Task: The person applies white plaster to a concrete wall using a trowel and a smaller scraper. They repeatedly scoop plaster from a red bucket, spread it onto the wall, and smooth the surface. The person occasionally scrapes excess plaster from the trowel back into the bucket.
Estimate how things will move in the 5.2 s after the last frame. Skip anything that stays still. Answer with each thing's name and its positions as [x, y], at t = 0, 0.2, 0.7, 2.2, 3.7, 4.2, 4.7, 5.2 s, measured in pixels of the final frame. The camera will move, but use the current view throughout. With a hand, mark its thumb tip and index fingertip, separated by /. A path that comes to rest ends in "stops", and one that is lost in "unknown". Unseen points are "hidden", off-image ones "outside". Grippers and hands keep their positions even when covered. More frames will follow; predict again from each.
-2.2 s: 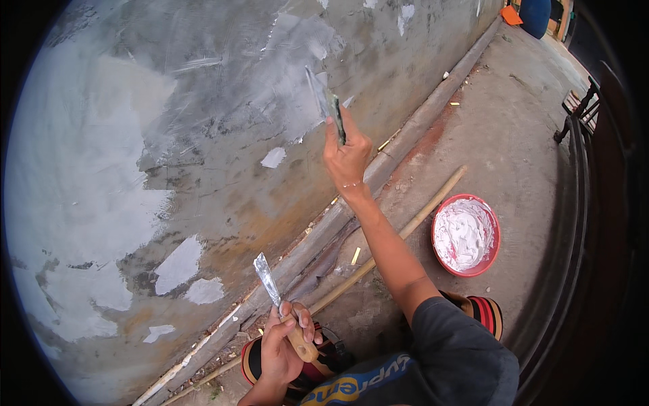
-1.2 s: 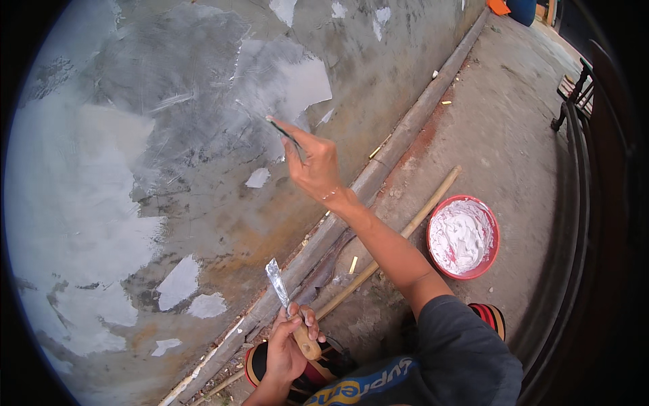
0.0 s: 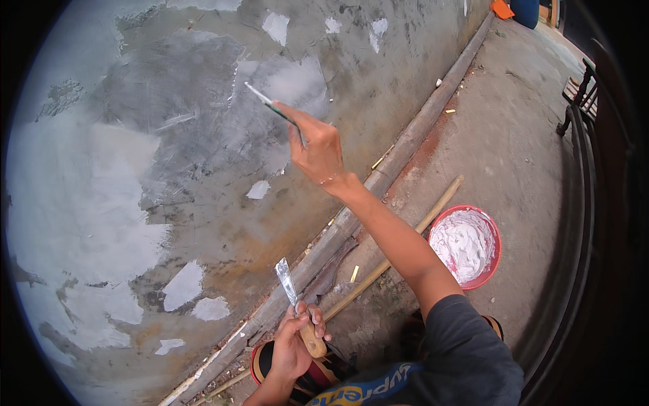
wide flat metal trowel with green grip: [273, 107] [335, 62] [340, 84] [280, 182] [297, 163] [288, 166] [315, 170] [261, 191]
narrow putty knife with wooden handle: [297, 308] [296, 311] [294, 308] [276, 313] [279, 315] [269, 320] stops
left hand: [303, 319]/[300, 313] [301, 322]/[300, 316] [299, 315]/[298, 311] [279, 322]/[279, 318] [285, 324]/[285, 319] [274, 331]/[272, 326] stops
right hand: [293, 124]/[287, 95] [330, 85]/[333, 66] [333, 100]/[336, 91] [286, 201]/[286, 178] [303, 188]/[301, 161] [292, 196]/[292, 166] [312, 193]/[311, 171] [277, 210]/[276, 182]

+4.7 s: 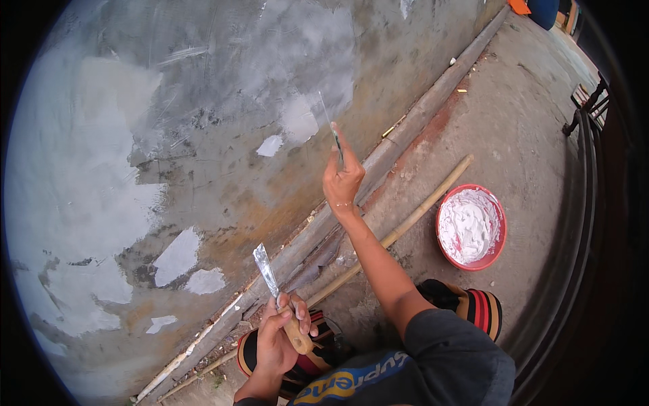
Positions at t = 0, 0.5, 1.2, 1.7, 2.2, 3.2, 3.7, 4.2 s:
wide flat metal trowel with green grip: [332, 130] [271, 149] [335, 101] [317, 136] [260, 177] [293, 121] [237, 132] [251, 127]
narrow putty knife with wooden handle: [279, 299] [279, 300] [261, 313] [260, 313] [267, 310] [256, 314] [244, 315] [246, 318]
left hand: [286, 312]/[282, 306] [287, 314]/[282, 308] [271, 328]/[266, 320] [269, 328]/[267, 320] [276, 324]/[273, 316] [267, 329]/[263, 320] [256, 332]/[251, 323] [260, 333]/[255, 324]
right hand: [326, 156]/[327, 131] [288, 171]/[290, 139] [324, 133]/[333, 105] [319, 156]/[323, 138] [282, 192]/[273, 166] [285, 142]/[299, 116] [246, 160]/[246, 121] [263, 160]/[259, 121]

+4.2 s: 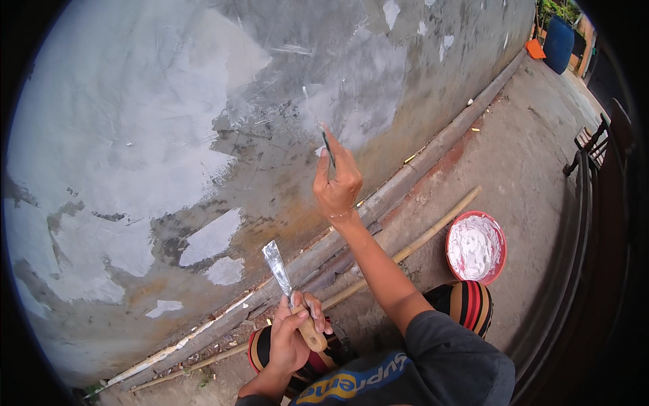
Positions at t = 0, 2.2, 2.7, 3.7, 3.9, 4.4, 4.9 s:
wide flat metal trowel with green grip: [320, 128] [277, 193] [304, 178] [249, 164] [325, 129] [331, 139] [324, 126]
left hand: [303, 312]/[296, 305] [305, 320]/[294, 311] [316, 321]/[303, 309] [320, 318]/[306, 307] [316, 320]/[303, 309] [313, 319]/[300, 309] [311, 322]/[298, 312]
right hand: [323, 159]/[331, 124] [303, 198]/[275, 182] [330, 175]/[302, 168] [275, 188]/[260, 152] [322, 155]/[326, 118] [328, 164]/[335, 135] [317, 153]/[321, 119]

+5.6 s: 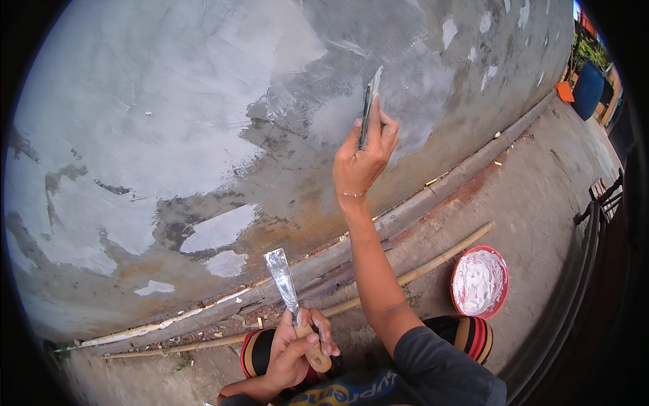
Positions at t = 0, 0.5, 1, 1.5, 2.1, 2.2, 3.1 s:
wide flat metal trowel with green grip: [370, 107] [363, 114] [248, 201] [269, 144] [253, 175] [290, 138] [261, 149]
narrow putty knife with wooden handle: [295, 312] [283, 311] [283, 313] [278, 319] [282, 318] [282, 318] [287, 314]
left hand: [314, 336]/[302, 322] [312, 338]/[291, 323] [312, 338]/[292, 324] [306, 344]/[287, 330] [311, 342]/[292, 329] [310, 342]/[292, 329] [316, 339]/[298, 326]
right hand: [350, 132]/[377, 98] [335, 142]/[350, 103] [268, 219]/[255, 193] [280, 177]/[274, 144] [283, 194]/[256, 169] [307, 165]/[287, 134] [286, 169]/[276, 141]

